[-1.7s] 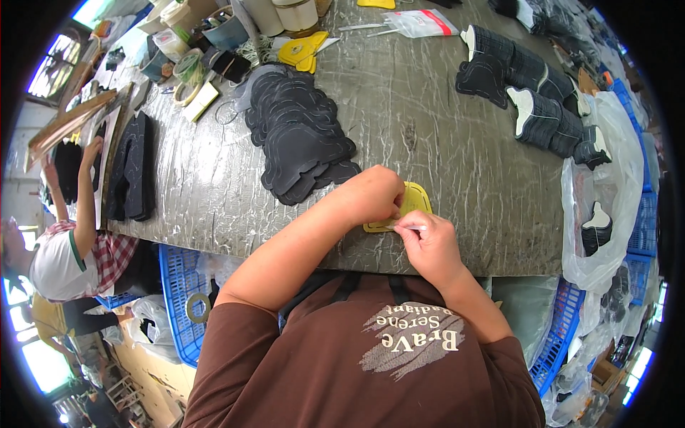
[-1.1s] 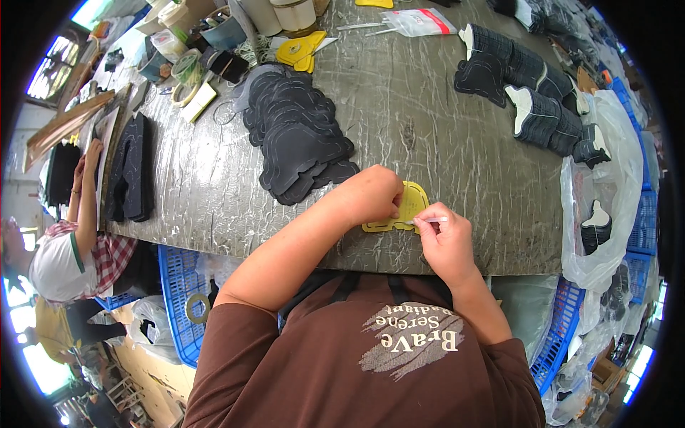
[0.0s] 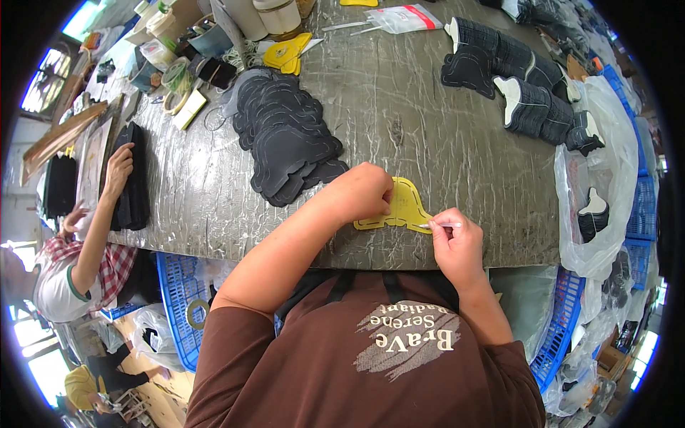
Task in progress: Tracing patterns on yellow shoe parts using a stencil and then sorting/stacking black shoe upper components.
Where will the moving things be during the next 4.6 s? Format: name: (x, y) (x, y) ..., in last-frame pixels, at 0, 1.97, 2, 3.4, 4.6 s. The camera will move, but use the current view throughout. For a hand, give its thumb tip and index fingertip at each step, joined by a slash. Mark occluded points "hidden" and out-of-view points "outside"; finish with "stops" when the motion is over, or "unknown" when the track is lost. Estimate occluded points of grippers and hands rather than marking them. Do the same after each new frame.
yellow stencil: (400, 208) (201, 175) stops
thin white marking pen: (436, 226) (431, 177) stops
stack of black shoe pieces: (285, 136) (298, 135) (297, 132) (317, 177) (297, 172)
left hand: (383, 212)/(381, 204) (257, 104)/(246, 106) (260, 94)/(248, 98) (323, 219)/(278, 140) (281, 154)/(262, 119)

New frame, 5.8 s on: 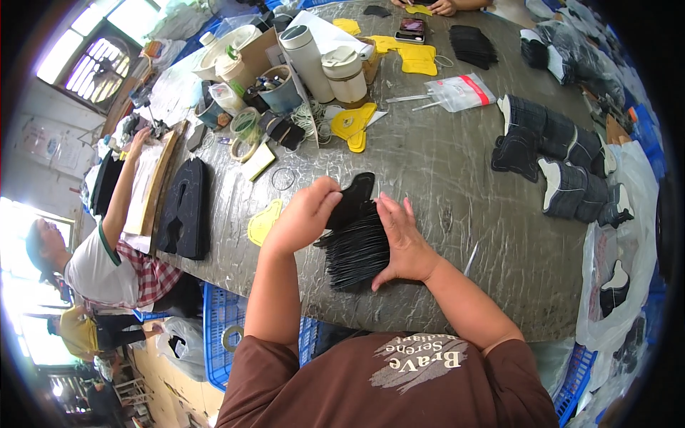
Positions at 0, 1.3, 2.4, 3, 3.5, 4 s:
stack of black shoe pieces: (355, 244) (361, 240) (371, 252) (389, 261) (400, 279) (398, 286)
left hand: (337, 198)/(333, 197) (357, 267)/(347, 227) (349, 282)/(343, 213) (387, 318)/(360, 231) (396, 319)/(365, 253) (378, 269)/(383, 252)

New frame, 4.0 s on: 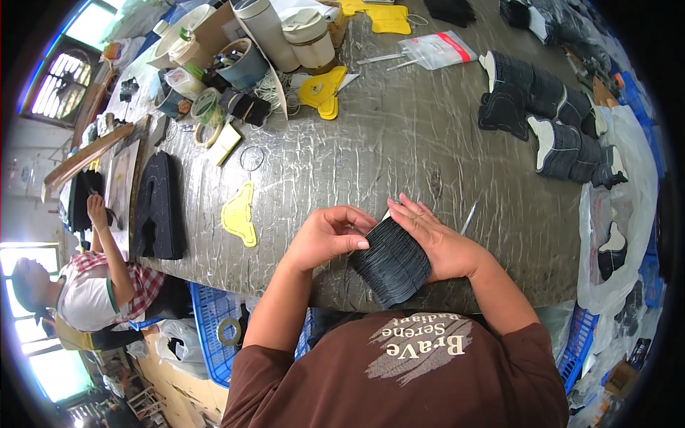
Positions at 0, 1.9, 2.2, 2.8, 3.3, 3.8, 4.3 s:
left hand: (366, 245)/(370, 225) (367, 249)/(378, 227) (367, 249)/(381, 230) (370, 254)/(381, 231) (370, 254)/(380, 238) (370, 255)/(379, 237) (379, 266)/(381, 242)

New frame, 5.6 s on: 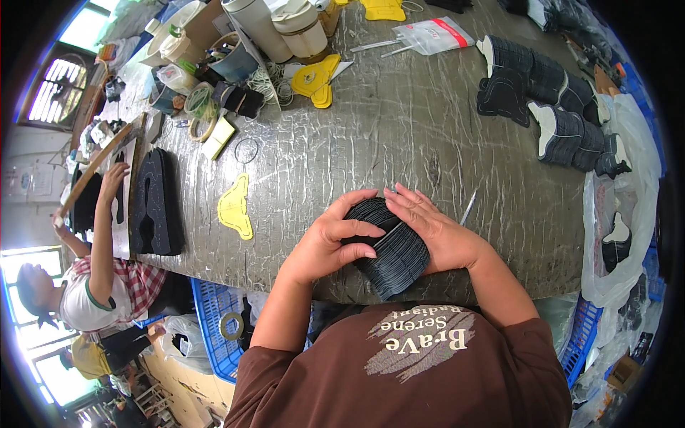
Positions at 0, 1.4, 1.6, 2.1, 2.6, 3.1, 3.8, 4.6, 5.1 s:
left hand: (374, 260)/(381, 234) (377, 257)/(382, 235) (375, 257)/(383, 237) (376, 256)/(383, 238) (380, 263)/(385, 241) (384, 271)/(388, 243) (386, 279)/(389, 248) (386, 280)/(390, 252) (389, 284)/(392, 256)

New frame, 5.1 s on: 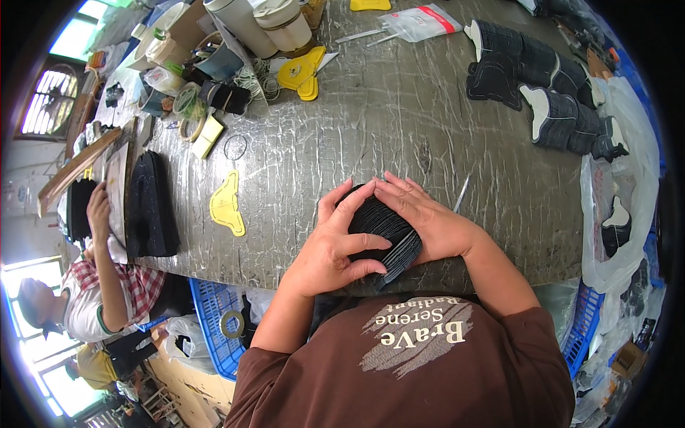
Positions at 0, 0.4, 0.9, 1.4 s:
left hand: (383, 274)/(385, 246) (374, 262)/(385, 247) (383, 278)/(384, 249) (377, 265)/(388, 249)

